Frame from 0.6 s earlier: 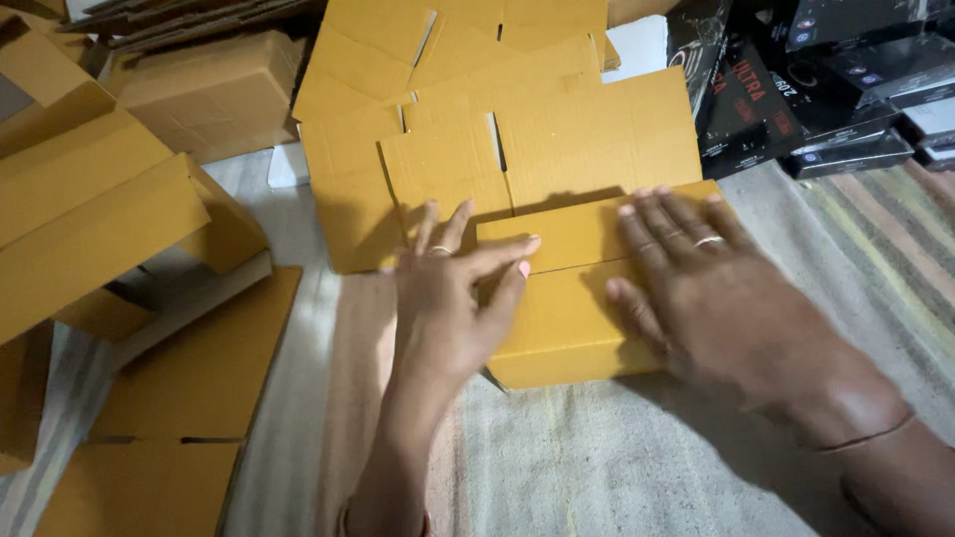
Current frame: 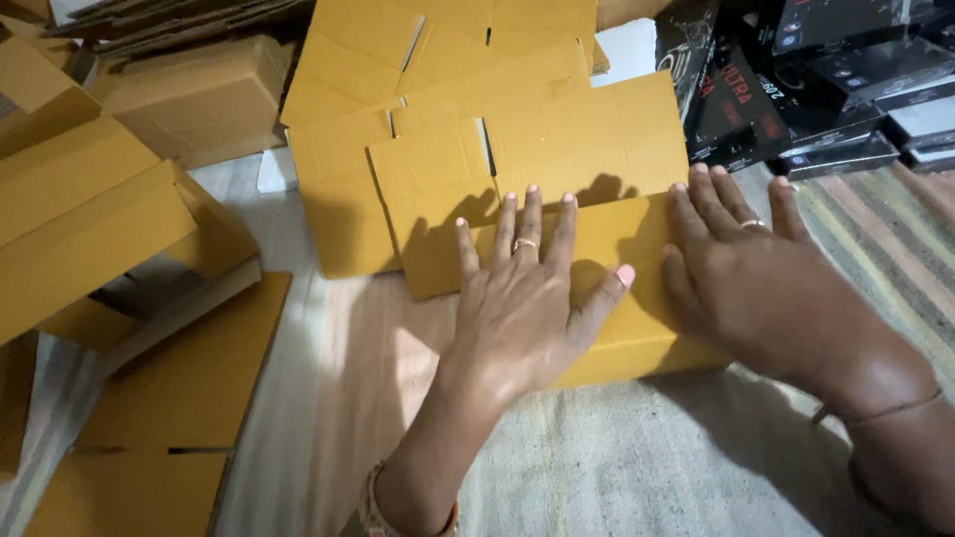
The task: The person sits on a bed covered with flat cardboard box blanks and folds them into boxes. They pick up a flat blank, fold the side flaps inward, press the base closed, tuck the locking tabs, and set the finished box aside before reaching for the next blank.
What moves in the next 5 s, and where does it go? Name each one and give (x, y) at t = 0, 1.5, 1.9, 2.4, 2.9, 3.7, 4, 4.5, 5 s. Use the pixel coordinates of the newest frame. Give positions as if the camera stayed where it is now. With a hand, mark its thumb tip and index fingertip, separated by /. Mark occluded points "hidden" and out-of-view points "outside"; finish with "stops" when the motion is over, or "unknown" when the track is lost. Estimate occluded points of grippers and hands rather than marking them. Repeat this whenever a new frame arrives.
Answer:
yellow cardboard box: (604, 295) (595, 290) (599, 294) (593, 293) (617, 289) (671, 214) (646, 242) (669, 306) (656, 311)
left hand: (630, 278)/(558, 194) (643, 342)/(531, 219) (596, 313)/(495, 209) (591, 294)/(507, 213) (514, 277)/(503, 258) (589, 343)/(448, 214) (576, 337)/(485, 246) (592, 426)/(599, 339) (565, 345)/(564, 359)
right hand: (670, 258)/(686, 185) (615, 327)/(606, 217) (645, 275)/(656, 190) (638, 287)/(634, 202) (677, 238)/(716, 203) (761, 280)/(785, 74) (743, 282)/(711, 208) (791, 333)/(720, 279) (750, 246)/(737, 260)

